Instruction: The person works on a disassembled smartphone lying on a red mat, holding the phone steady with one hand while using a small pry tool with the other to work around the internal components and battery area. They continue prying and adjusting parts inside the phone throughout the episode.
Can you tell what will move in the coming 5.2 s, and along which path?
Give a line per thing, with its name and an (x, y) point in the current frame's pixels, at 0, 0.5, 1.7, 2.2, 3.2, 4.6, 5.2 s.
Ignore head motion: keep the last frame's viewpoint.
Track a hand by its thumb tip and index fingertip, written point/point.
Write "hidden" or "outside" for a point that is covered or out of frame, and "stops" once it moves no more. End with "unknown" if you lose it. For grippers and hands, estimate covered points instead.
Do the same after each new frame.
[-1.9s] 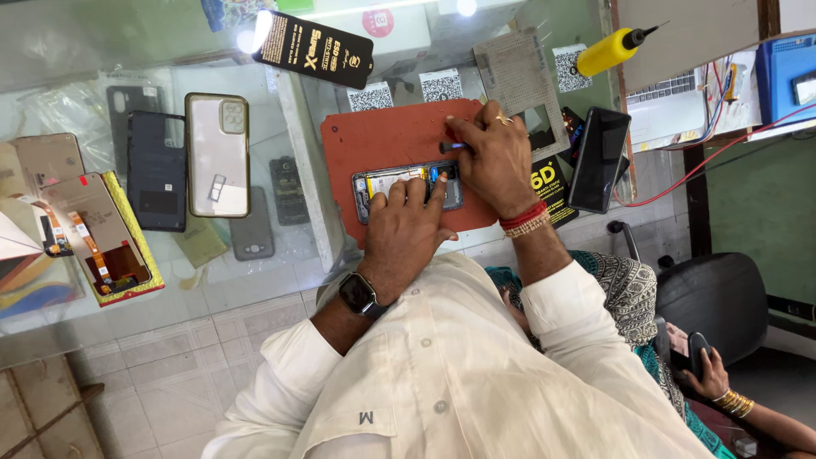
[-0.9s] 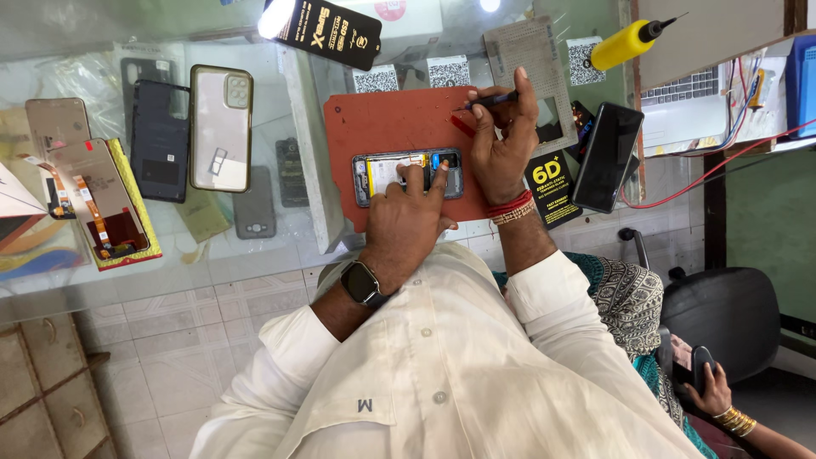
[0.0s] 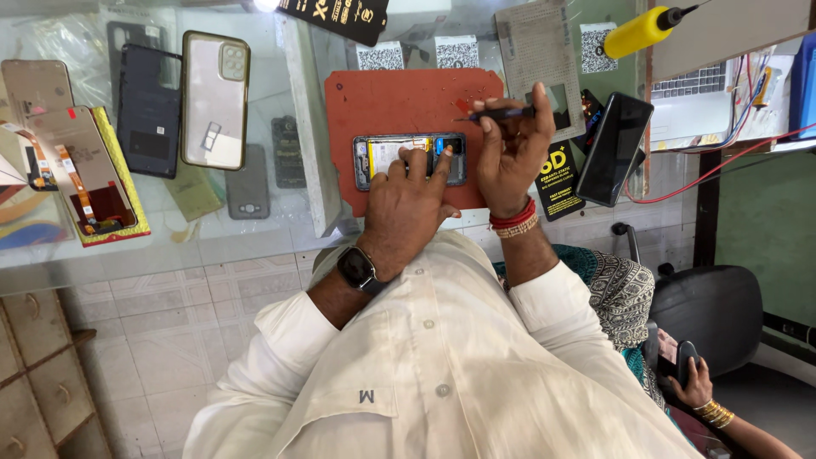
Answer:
small dark precision screwdriver: (498, 113) (486, 130) (483, 128) (483, 128) (480, 131) (463, 125) (458, 118)
left hand: (458, 216)/(447, 151) (457, 218)/(450, 150) (459, 217)/(450, 149) (457, 217)/(450, 150) (457, 218)/(450, 151) (468, 202)/(448, 138) (472, 201)/(455, 140)
right hand: (489, 119)/(538, 86) (472, 137)/(517, 104) (471, 135)/(515, 101) (472, 133)/(514, 101) (470, 136)/(510, 106) (467, 108)/(457, 72) (460, 99)/(453, 65)

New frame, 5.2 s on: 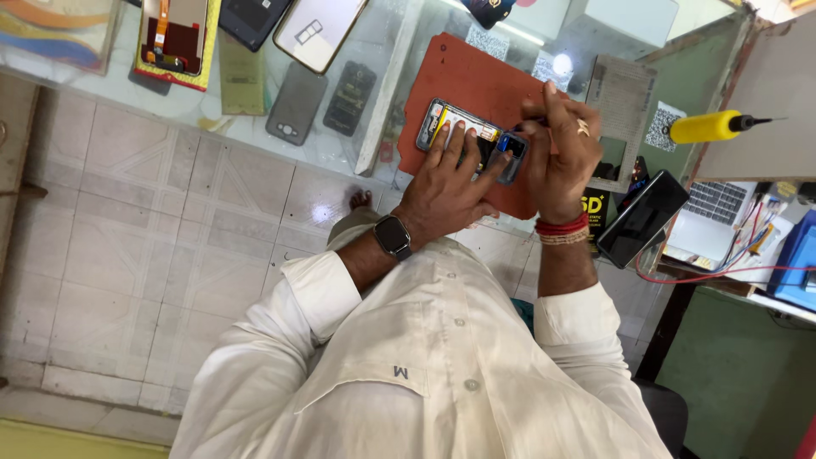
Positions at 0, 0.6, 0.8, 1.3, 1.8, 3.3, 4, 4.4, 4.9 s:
small dark precision screwdriver: (524, 130) (526, 133) (532, 139) (572, 126) (571, 128) (543, 205) stops
left hand: (493, 216)/(505, 154) (486, 227)/(498, 160) (481, 231)/(500, 164) (450, 234)/(488, 169) (457, 232)/(487, 169) (453, 243)/(497, 180) stops
right hand: (532, 115)/(546, 79) (528, 134)/(549, 104) (517, 142)/(568, 113) (558, 124)/(628, 113) (557, 124)/(624, 114) (529, 201)/(594, 205) (526, 197)/(589, 198) stops

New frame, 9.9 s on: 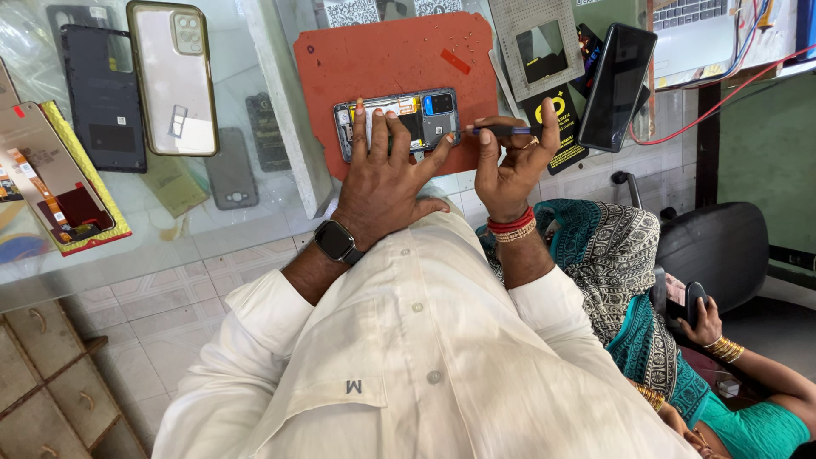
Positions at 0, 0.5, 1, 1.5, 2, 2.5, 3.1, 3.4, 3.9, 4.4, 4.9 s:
small dark precision screwdriver: (498, 130) (474, 129) (479, 125) (482, 123) (468, 124) (466, 126) (520, 56) (518, 59) (523, 55) (518, 105) (504, 138)
left hand: (450, 213)/(452, 136) (454, 214)/(450, 134) (452, 213)/(452, 133) (460, 213)/(456, 125) (421, 166)/(427, 112) (417, 168)/(426, 115) (446, 188)/(423, 123) (436, 184)/(422, 126) (431, 175)/(433, 126) (419, 168)/(433, 127) (446, 196)/(428, 133)
right hand: (485, 132)/(546, 104) (481, 134)/(485, 108) (483, 122)/(496, 84) (494, 122)/(505, 82) (456, 136)/(464, 97) (459, 131)/(466, 105) (504, 62)/(569, 20) (499, 62)/(560, 21) (502, 57)/(566, 16) (504, 107)/(573, 75) (486, 142)/(544, 111)

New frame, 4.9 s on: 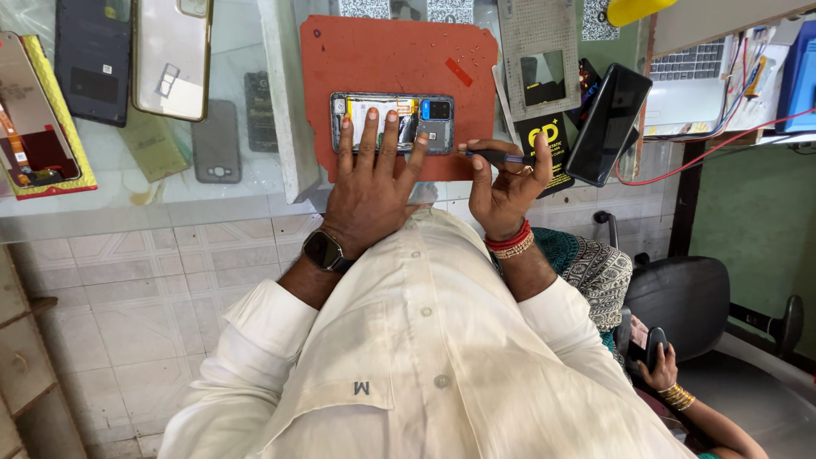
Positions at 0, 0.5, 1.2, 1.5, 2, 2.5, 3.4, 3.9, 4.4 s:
small dark precision screwdriver: (496, 156) (470, 147) (468, 147) (468, 147) (464, 147) (441, 140) (444, 136) (443, 134) (428, 140)
left hand: (431, 204)/(422, 139) (425, 209)/(406, 133) (428, 208)/(409, 133) (427, 208)/(408, 133) (428, 207)/(409, 132) (430, 207)/(416, 134) (428, 201)/(418, 133) (430, 197)/(419, 132) (429, 201)/(410, 135)
right hand: (478, 157)/(537, 135) (454, 151)/(505, 122) (453, 151)/(499, 123) (453, 151)/(498, 123) (451, 150)/(494, 121) (426, 149)/(442, 112) (434, 141)/(441, 111) (440, 136)/(446, 102) (423, 147)/(443, 110)

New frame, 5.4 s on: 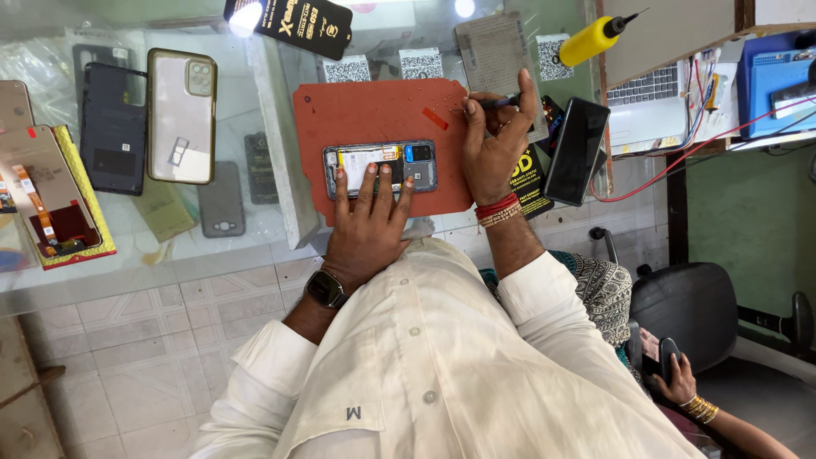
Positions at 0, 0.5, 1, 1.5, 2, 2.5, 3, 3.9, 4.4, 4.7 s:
small dark precision screwdriver: (498, 102) (444, 107) (407, 132) (415, 134) (393, 133) (396, 132) (397, 132) (361, 167) (357, 162) (358, 160)
left hand: (417, 234)/(407, 181) (389, 228)/(373, 180) (388, 228)/(370, 181) (421, 215)/(413, 182) (421, 211)/(418, 182) (423, 210)/(419, 182) (422, 209)/(418, 181) (425, 216)/(420, 187) (425, 201)/(421, 177) (424, 204)/(421, 177)
right hand: (473, 103)/(524, 72) (426, 115)/(465, 79) (387, 144)/(425, 102) (399, 141)/(435, 92) (376, 144)/(401, 90) (379, 141)/(405, 93) (381, 141)/(407, 94) (353, 169)/(346, 137) (362, 154)/(340, 133) (367, 150)/(338, 131)

